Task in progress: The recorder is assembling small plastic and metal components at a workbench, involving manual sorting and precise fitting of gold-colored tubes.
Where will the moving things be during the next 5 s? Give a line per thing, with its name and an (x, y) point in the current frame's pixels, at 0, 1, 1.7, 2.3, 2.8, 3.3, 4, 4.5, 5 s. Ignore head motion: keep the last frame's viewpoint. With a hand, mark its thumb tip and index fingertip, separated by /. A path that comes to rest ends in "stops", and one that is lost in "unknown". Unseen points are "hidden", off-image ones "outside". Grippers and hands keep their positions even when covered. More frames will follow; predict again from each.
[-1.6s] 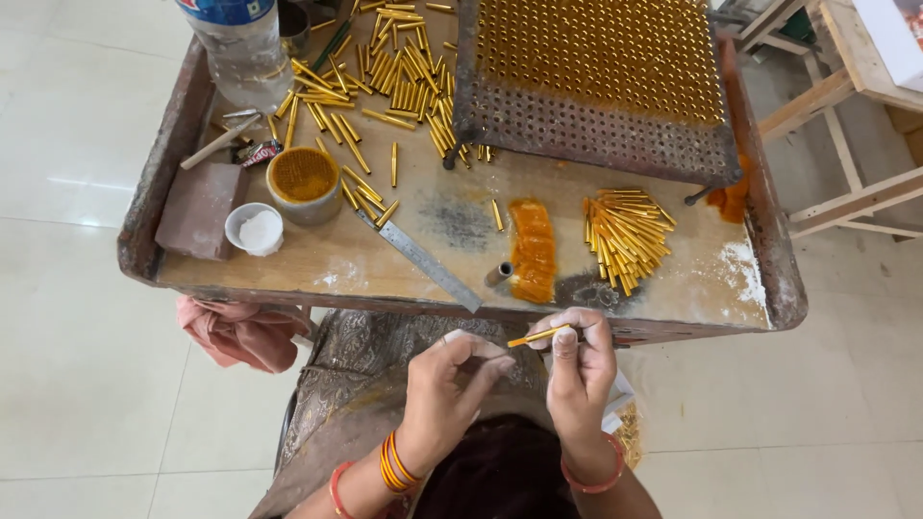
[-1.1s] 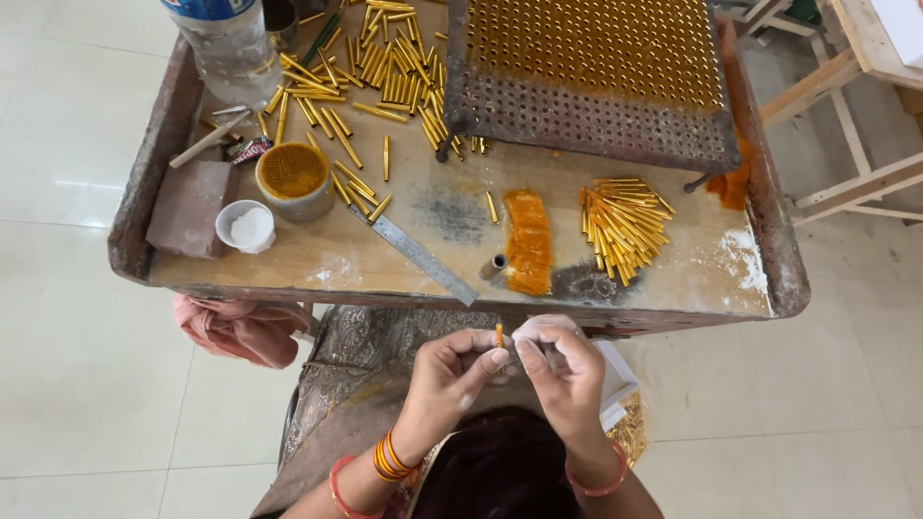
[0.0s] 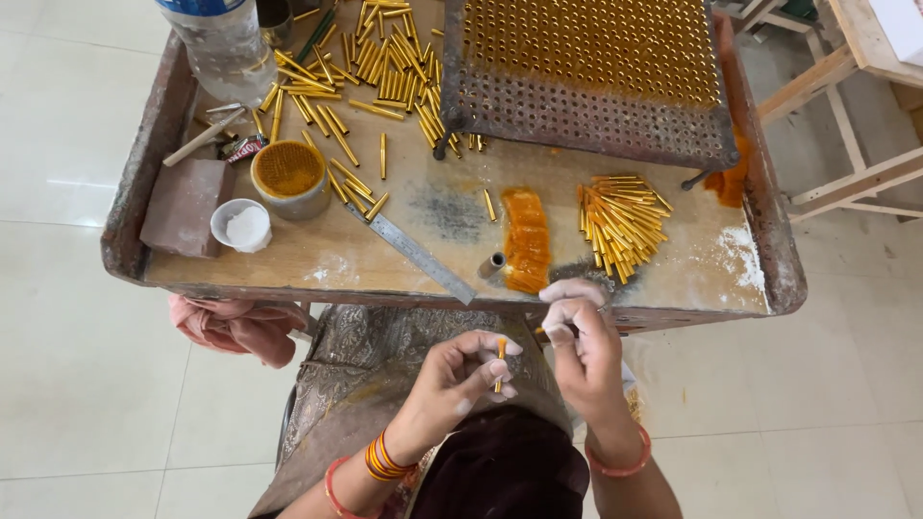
gold tube with orange tip: (499, 365) (538, 309) (534, 299) hidden hidden hidden hidden hidden (545, 294)
gold metal tube: (489, 205) (489, 205) (489, 205) (482, 226) (477, 243) (473, 255) (465, 254) stops
left hand: (503, 365)/(512, 352) (505, 361)/(501, 314) (501, 358)/(500, 331) (497, 227)/(520, 193) (463, 247)/(473, 229) (470, 263)/(469, 255) (465, 305)/(472, 302) (507, 372)/(533, 384) (505, 349)/(538, 366)
right hand: (549, 320)/(552, 322) (544, 310)/(550, 301) (549, 296)/(549, 283) (508, 282)/(521, 249) (507, 276)/(522, 256) (499, 287)/(515, 265) (492, 282)/(514, 259) (488, 286)/(512, 262) (550, 289)/(557, 278)

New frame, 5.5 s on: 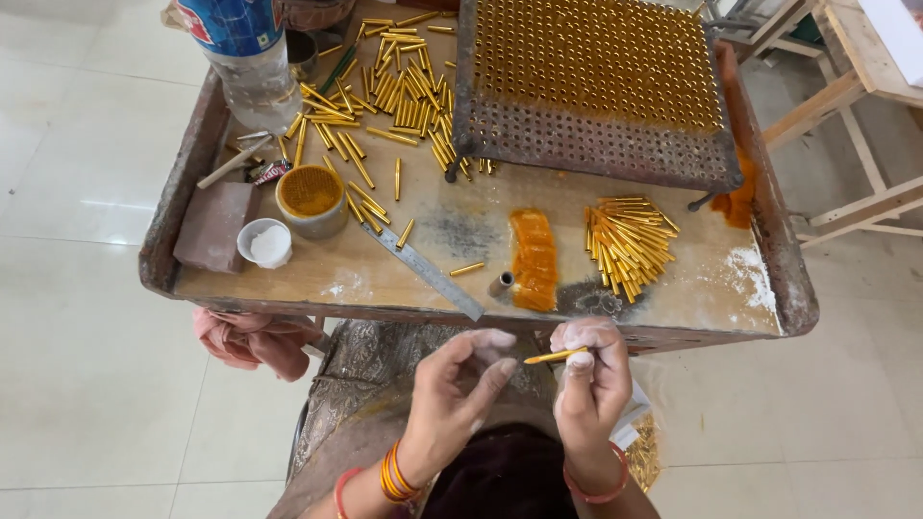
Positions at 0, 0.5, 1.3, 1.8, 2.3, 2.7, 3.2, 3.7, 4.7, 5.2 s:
gold tube with orange tip: (554, 355) (554, 353) (503, 363) (496, 353) (484, 334) (483, 317) (485, 320) (485, 329) (642, 252) hidden
gold metal tube: (466, 268) (466, 268) (466, 268) (466, 268) (466, 268) (466, 268) (466, 268) (466, 268) (471, 262) (535, 352)
gold metal tube: (405, 232) (405, 232) (405, 232) (405, 232) (419, 236) (454, 241) (497, 231) stops
left hand: (511, 367)/(507, 340) (525, 363)/(521, 357) (488, 365)/(489, 350) (446, 329)/(459, 311) (459, 332)/(440, 294) (458, 331)/(441, 291) (454, 329)/(460, 298) (452, 335)/(443, 307) (472, 266)/(467, 257) (528, 358)/(516, 303)
right hand: (578, 353)/(576, 344) (574, 355)/(572, 343) (509, 374)/(507, 354) (509, 369)/(499, 354) (494, 347)/(493, 326) (491, 332)/(491, 314) (492, 334)/(492, 317) (497, 345)/(497, 328) (630, 257)/(639, 247) (623, 278)/(614, 236)

